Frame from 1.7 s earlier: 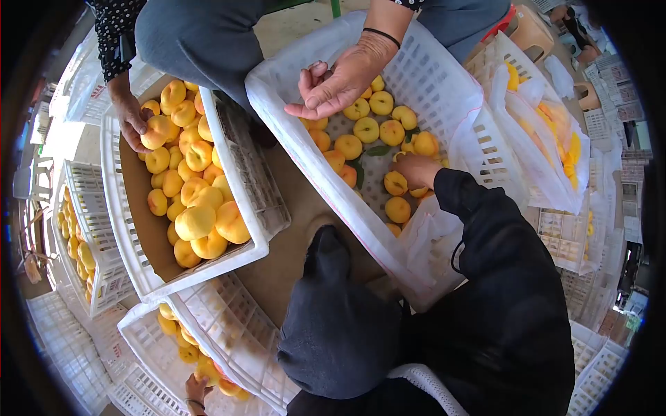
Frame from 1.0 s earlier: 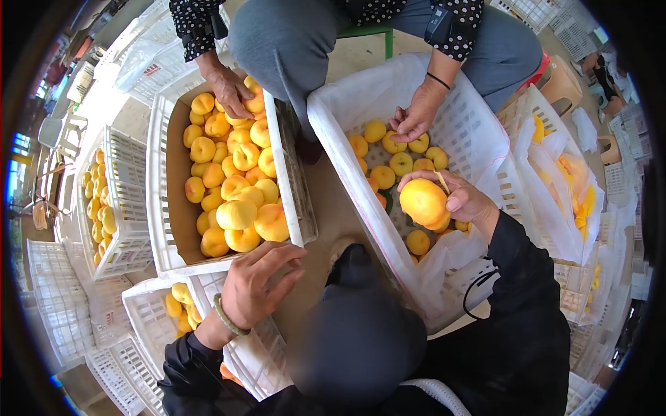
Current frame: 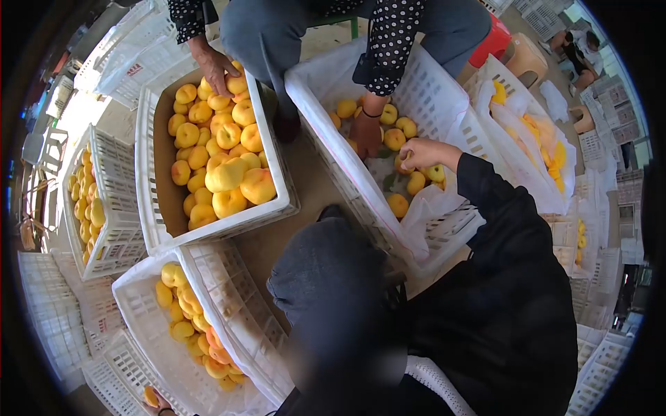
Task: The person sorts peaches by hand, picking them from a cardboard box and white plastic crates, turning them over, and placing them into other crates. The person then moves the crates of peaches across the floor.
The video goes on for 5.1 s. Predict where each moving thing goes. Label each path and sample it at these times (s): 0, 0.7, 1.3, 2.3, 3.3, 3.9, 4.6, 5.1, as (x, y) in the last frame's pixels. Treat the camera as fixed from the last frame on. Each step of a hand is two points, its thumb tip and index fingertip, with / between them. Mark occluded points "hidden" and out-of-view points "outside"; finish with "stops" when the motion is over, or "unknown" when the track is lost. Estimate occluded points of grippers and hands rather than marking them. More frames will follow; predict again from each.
yellow peach: (415, 183) (391, 178) (174, 199) (188, 214) (183, 205) stops
golden peach: hidden hidden hidden (401, 157) (190, 192) (179, 223) (161, 217) (161, 217)
large pale yellow peach: (225, 176) (225, 176) (225, 176) (225, 176) (225, 176) (225, 176) (228, 183) (200, 212)
left hand: (134, 394)/(138, 390) (225, 229)/(222, 216) (183, 202)/(175, 173) (195, 207)/(190, 197) (251, 209)/(220, 156) (183, 233)/(179, 210) (239, 189)/(222, 169) (204, 225)/(199, 198)
right hand: (400, 167)/(402, 161) (384, 171)/(384, 182) (290, 185)/(281, 168) (414, 179)/(404, 173) (290, 183)/(278, 159) (342, 177)/(335, 175) (347, 187)/(340, 183) (346, 180)/(341, 178)

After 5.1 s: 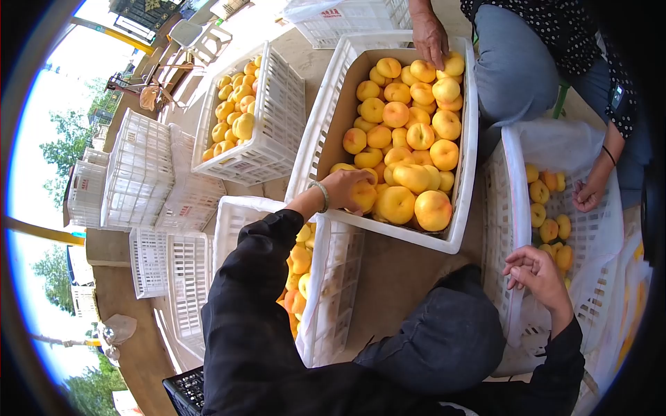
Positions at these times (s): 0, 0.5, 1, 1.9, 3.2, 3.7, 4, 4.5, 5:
large yellow peach: (412, 178) (412, 178) (428, 177) (331, 183) (329, 187) stops
left hand: (360, 211)/(368, 182) (367, 193)/(367, 171) (432, 191)/(421, 170) (341, 192)/(335, 165) (324, 154)/(323, 150) (340, 199)/(338, 169) (335, 198)/(335, 169) (337, 195)/(341, 175) (336, 198)/(343, 172)
right hand: (514, 269)/(510, 262) (514, 265)/(509, 259) (530, 263)/(524, 255) (535, 263)/(529, 256) (551, 263)/(552, 256) (544, 251)/(543, 251) (539, 257)/(539, 252) (538, 272)/(538, 268) (452, 223)/(450, 208)

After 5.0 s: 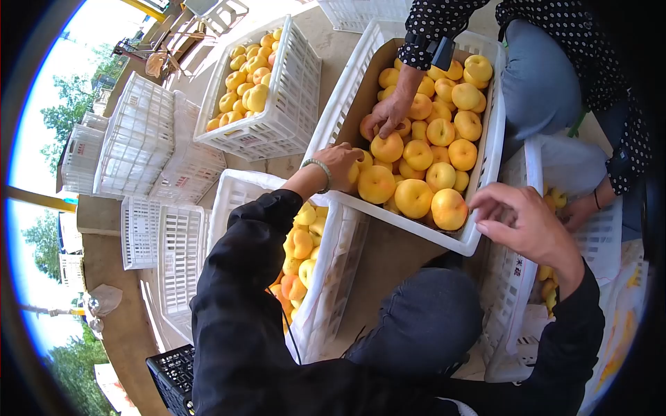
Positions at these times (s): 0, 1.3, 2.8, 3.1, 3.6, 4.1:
large golden peach: (413, 198) (429, 165) (413, 195) stops
red-blushed yellow peach: hidden hidden hidden hidden (541, 266) (463, 171)
left hand: (351, 183)/(361, 157) (400, 198)/(407, 173) (407, 230)/(417, 194) (397, 240)/(420, 200) (391, 229)/(423, 197) (391, 232)/(413, 199)
right hand: (484, 227)/(481, 211) (421, 187)/(427, 151) (428, 166)/(429, 148) (558, 299)/(559, 297) (536, 278)/(542, 256) (448, 173)/(456, 163)

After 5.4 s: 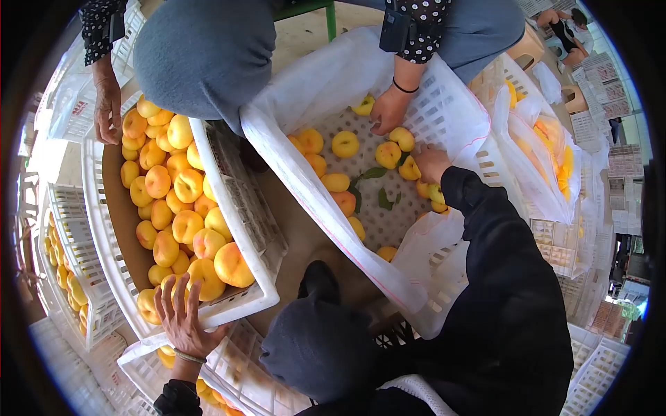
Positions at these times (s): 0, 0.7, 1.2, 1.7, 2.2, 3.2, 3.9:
yellow peach with dark spots: (410, 167) (379, 259) outside (202, 395) hidden hidden hidden
round yellow peach: hidden hidden hidden (408, 168) (415, 193) (183, 236) (187, 227)
left hand: (223, 318)/(196, 282) (264, 349)/(230, 315) outside/(153, 407) (197, 399)/(191, 387) (182, 351)/(172, 336) (191, 249)/(179, 229) (187, 244)/(166, 232)
right hand: (425, 178)/(417, 156) (417, 207)/(362, 259) (432, 238)/(426, 220) (407, 181)/(412, 156) (429, 177)/(396, 200) (415, 253)/(392, 238) (434, 199)/(428, 177)

